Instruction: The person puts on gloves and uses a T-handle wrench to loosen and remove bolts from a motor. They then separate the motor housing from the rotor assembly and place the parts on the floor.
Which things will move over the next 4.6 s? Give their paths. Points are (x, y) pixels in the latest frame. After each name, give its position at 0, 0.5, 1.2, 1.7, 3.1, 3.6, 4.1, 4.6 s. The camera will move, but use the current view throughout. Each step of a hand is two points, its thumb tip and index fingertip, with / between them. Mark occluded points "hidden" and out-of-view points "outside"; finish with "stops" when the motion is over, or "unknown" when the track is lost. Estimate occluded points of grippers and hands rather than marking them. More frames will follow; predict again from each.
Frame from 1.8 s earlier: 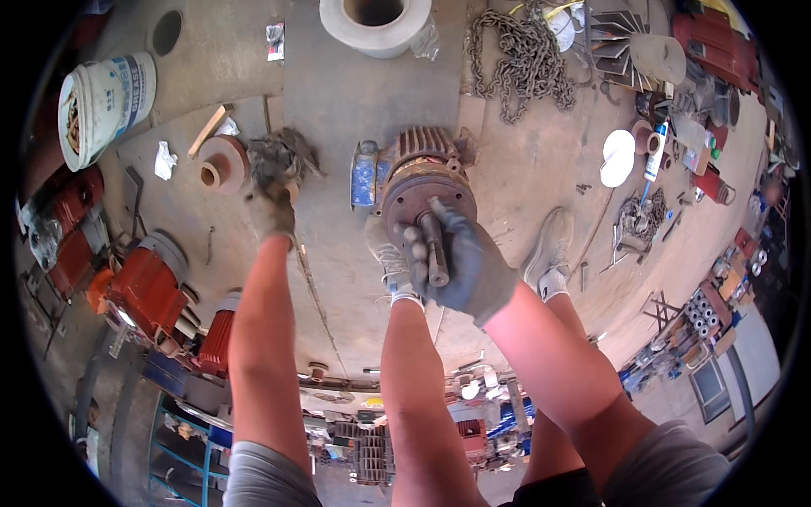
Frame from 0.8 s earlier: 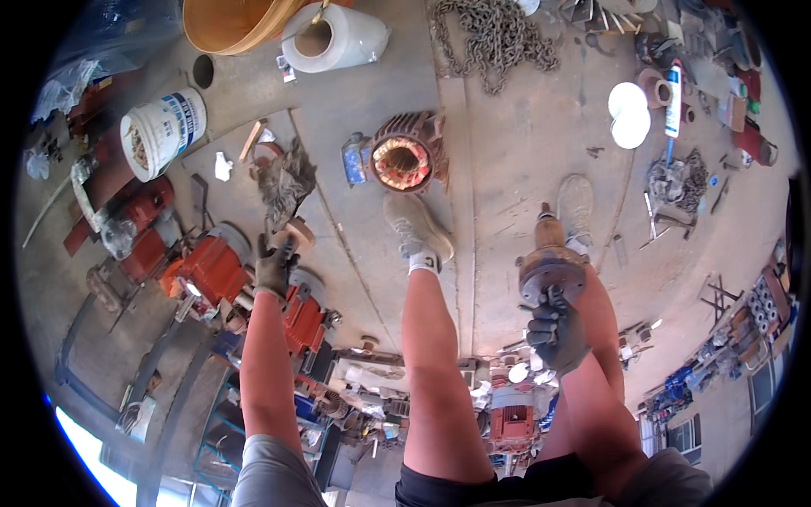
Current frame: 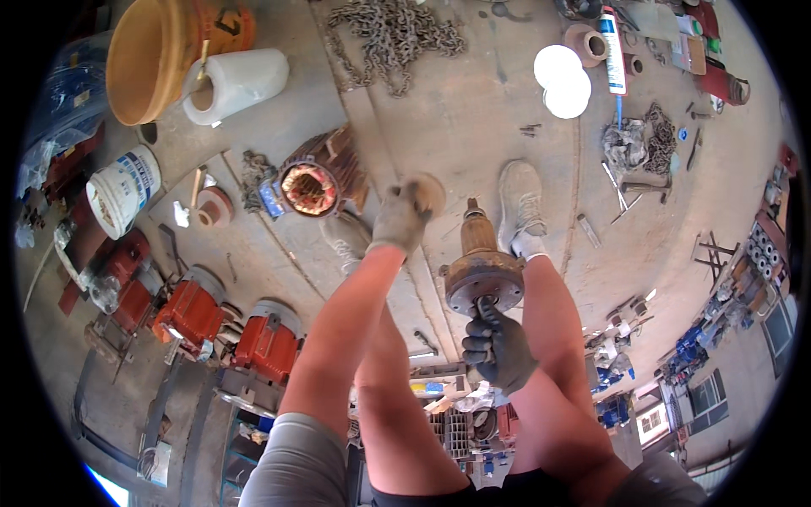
rotor with shaft and round end cover: (482, 267) (492, 248) (471, 220) (452, 183) (462, 182) (459, 176) stops
rusty round flange hub: (423, 195) (450, 137) stops
left hand: (429, 211)/(413, 183) (432, 213)/(410, 209) (437, 249)/(455, 247) (453, 242)/(472, 237) (464, 280)/(455, 259) (245, 428)/(242, 406) (206, 379)/(208, 373) (198, 451)/(195, 427)
right hand: (486, 301)/(480, 315) (491, 295)/(482, 311) (479, 265)/(475, 279) (468, 192)/(458, 209) (467, 211)/(477, 208) (542, 263)/(571, 230) (547, 450)/(542, 449) (488, 440)/(482, 431)

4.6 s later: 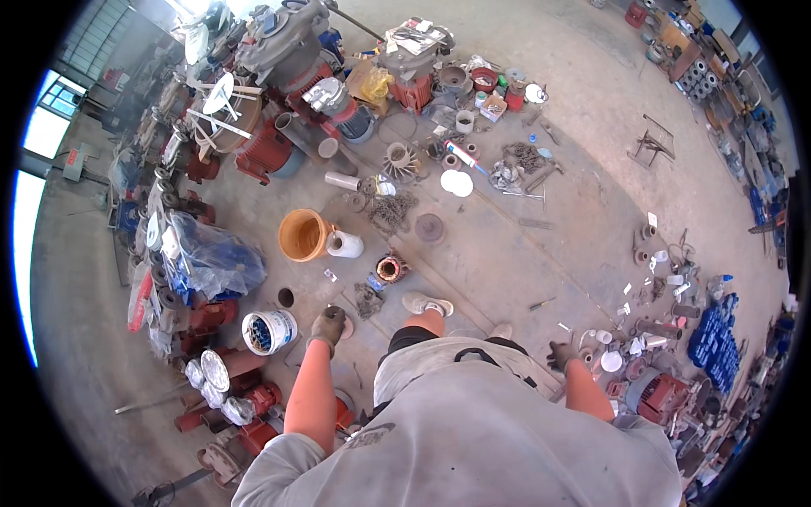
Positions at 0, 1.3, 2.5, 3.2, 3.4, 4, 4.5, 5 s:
left hand: (341, 312)/(342, 313) (461, 272)/(457, 265) (415, 259)/(410, 258) (597, 129)/(590, 126) (620, 126)/(614, 125) (578, 122)/(566, 120) (651, 118)/(643, 118) (682, 115)/(677, 115)
right hand: (550, 342)/(548, 348) (579, 374)/(574, 378) (574, 357)/(564, 366) (634, 304)/(626, 307) (637, 301)/(628, 303) (622, 305)/(616, 304) (693, 252)/(687, 265) (725, 222)/(723, 244)

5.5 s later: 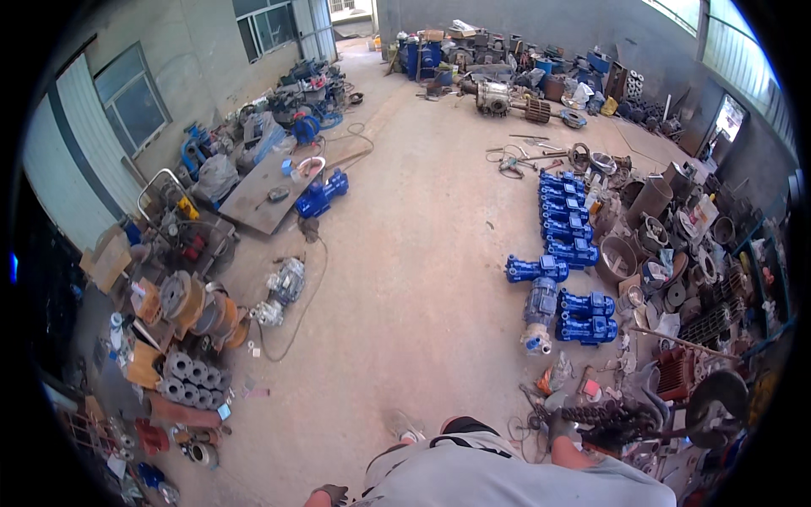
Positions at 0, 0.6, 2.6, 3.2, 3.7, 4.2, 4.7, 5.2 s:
left hand: (348, 488)/(347, 490) (319, 288)/(317, 298) (475, 75)/(473, 78) (513, 74)/(511, 76) (560, 80)/(558, 81) (585, 87)/(582, 88) (603, 98)/(600, 98) (630, 104)/(628, 105)
right hand: (560, 408)/(560, 411) (523, 312)/(534, 331) (489, 117)/(487, 121) (573, 83)/(574, 88) (553, 104)/(550, 105) (623, 114)/(622, 117) (623, 121)/(624, 124) (624, 116)/(620, 116)

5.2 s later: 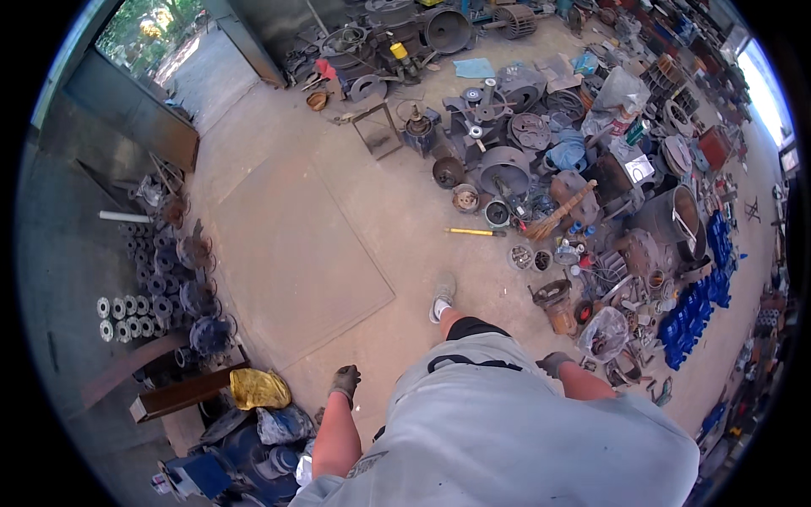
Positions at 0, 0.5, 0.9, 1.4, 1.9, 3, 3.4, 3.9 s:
left hand: (354, 364)/(356, 366) (308, 320)/(309, 325) (304, 230)/(305, 233) (315, 226)/(310, 231) (345, 261)/(342, 254) (381, 268)/(382, 262) (380, 305)/(380, 304) (382, 298)/(383, 294)
right hand: (536, 362)/(546, 370) (499, 223)/(502, 225) (469, 375)/(466, 381) (404, 346)/(403, 357) (426, 335)/(430, 343) (476, 334)/(476, 340) (468, 361)/(465, 367) (450, 365)/(451, 372)

